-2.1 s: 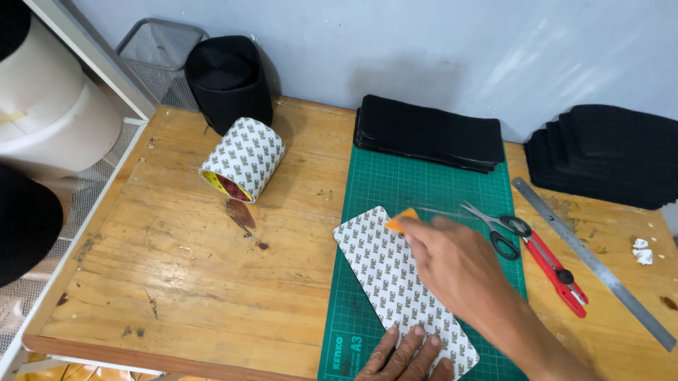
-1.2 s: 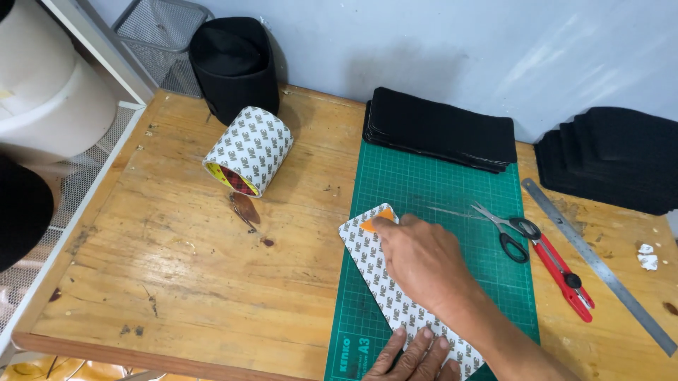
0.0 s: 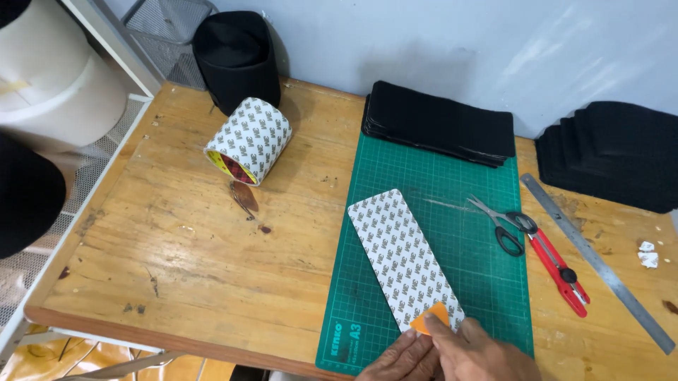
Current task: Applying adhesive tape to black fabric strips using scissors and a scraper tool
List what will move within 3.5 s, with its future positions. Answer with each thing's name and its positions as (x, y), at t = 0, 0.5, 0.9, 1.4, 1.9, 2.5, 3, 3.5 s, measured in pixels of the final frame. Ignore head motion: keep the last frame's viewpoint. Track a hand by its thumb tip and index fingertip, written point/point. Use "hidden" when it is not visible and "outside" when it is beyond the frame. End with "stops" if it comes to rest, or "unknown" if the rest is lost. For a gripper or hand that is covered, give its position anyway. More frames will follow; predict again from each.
orange plastic scraper: (431, 319) (385, 234) (368, 200) (409, 303) (395, 275) (361, 213) (392, 253) (390, 286)
black fabric strip with patterned tape backing: (406, 265) (394, 277) (405, 283) (399, 269) (397, 262) (391, 286) (398, 268) (402, 264)
left hand: (437, 380)/(443, 348) (432, 370)/(451, 354) (447, 366)/(454, 353) (440, 374)/(446, 350) (418, 347)/(425, 324) (447, 359)/(445, 342) (441, 380)/(447, 362) (432, 375)/(437, 363)
right hand: (432, 349)/(425, 313) (388, 252)/(380, 234) (371, 215)/(365, 207) (418, 313)/(408, 292) (404, 306)/(392, 273) (365, 228)/(358, 214) (398, 272)/(388, 252) (399, 314)/(388, 284)

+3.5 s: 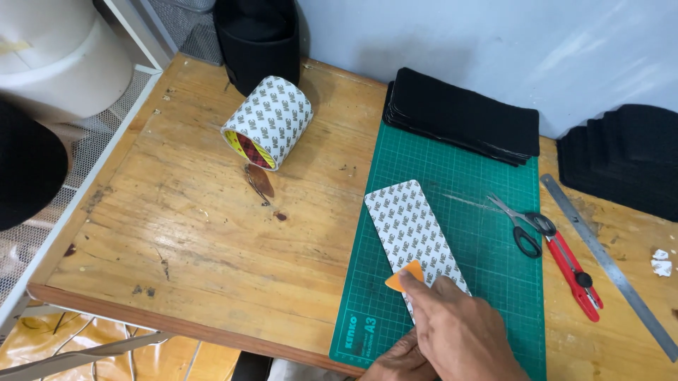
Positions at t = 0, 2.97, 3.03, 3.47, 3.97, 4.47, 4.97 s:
orange plastic scraper: (406, 276) (429, 217) (421, 192) (479, 292) (431, 181) (475, 185) (543, 200)
black fabric strip with patterned tape backing: (417, 254) (416, 271) (423, 273) (423, 268) (419, 270) (437, 273) (456, 300)
left hand: (442, 366)/(448, 354) (465, 359)/(466, 348) (465, 357)/(465, 344) (464, 356)/(461, 339) (461, 355)/(460, 345) outside/(472, 365) outside
right hand: (414, 305)/(403, 274) (420, 241)/(411, 226) (412, 214)/(405, 201) (473, 325)/(462, 295) (424, 199)/(408, 185) (467, 199)/(470, 188) (452, 264)/(434, 251)

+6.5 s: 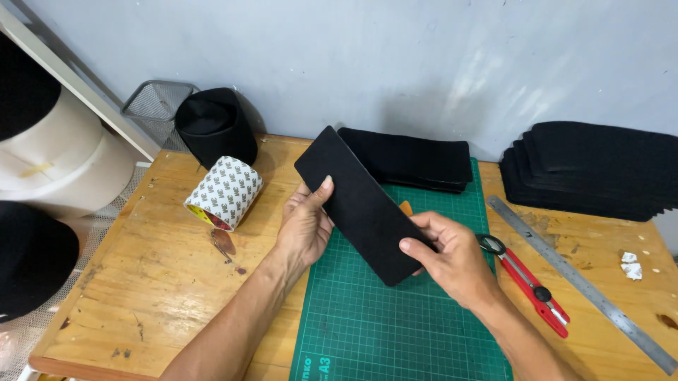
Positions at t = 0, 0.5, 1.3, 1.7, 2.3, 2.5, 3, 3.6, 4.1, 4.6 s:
black fabric strip with patterned tape backing: (364, 206) (317, 230) (336, 217) (340, 213) (365, 194) (381, 197) (396, 200) (399, 190) (402, 204) (399, 222)
left hand: (330, 182)/(328, 164) (306, 182)/(332, 171) (298, 175)/(326, 171) (302, 171)/(325, 170) (320, 177)/(318, 166) (327, 183)/(311, 171) (343, 204)/(331, 190) (338, 194)/(328, 186) (353, 199)/(336, 189) (350, 213)/(338, 204)
right hand: (401, 243)/(398, 233) (361, 284)/(340, 272) (381, 253)/(376, 236) (386, 248)/(381, 233) (421, 225)/(425, 204) (446, 213)/(454, 194) (468, 207)/(473, 205) (474, 197)/(481, 204) (479, 195)/(486, 173) (456, 217)/(464, 192)

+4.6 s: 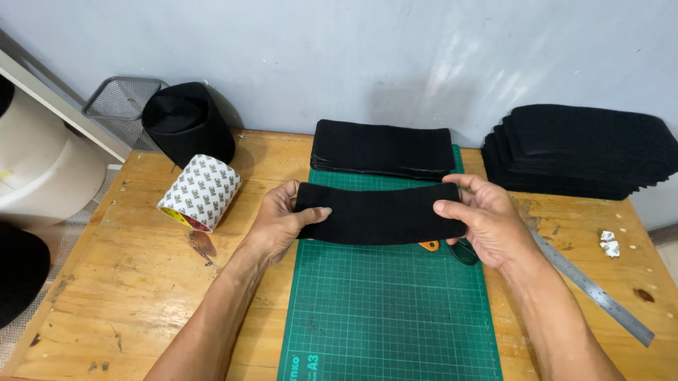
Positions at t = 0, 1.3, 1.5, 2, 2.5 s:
black fabric strip with patterned tape backing: (379, 215) (388, 146) stops
left hand: (329, 209)/(316, 200) (327, 146)/(331, 131) (339, 143)/(336, 127) (339, 161)/(332, 138) (344, 163)/(332, 132)
right hand: (434, 207)/(443, 180) (450, 153)/(452, 141) (443, 155)/(448, 141) (430, 169)/(440, 142) (472, 141)/(479, 127)

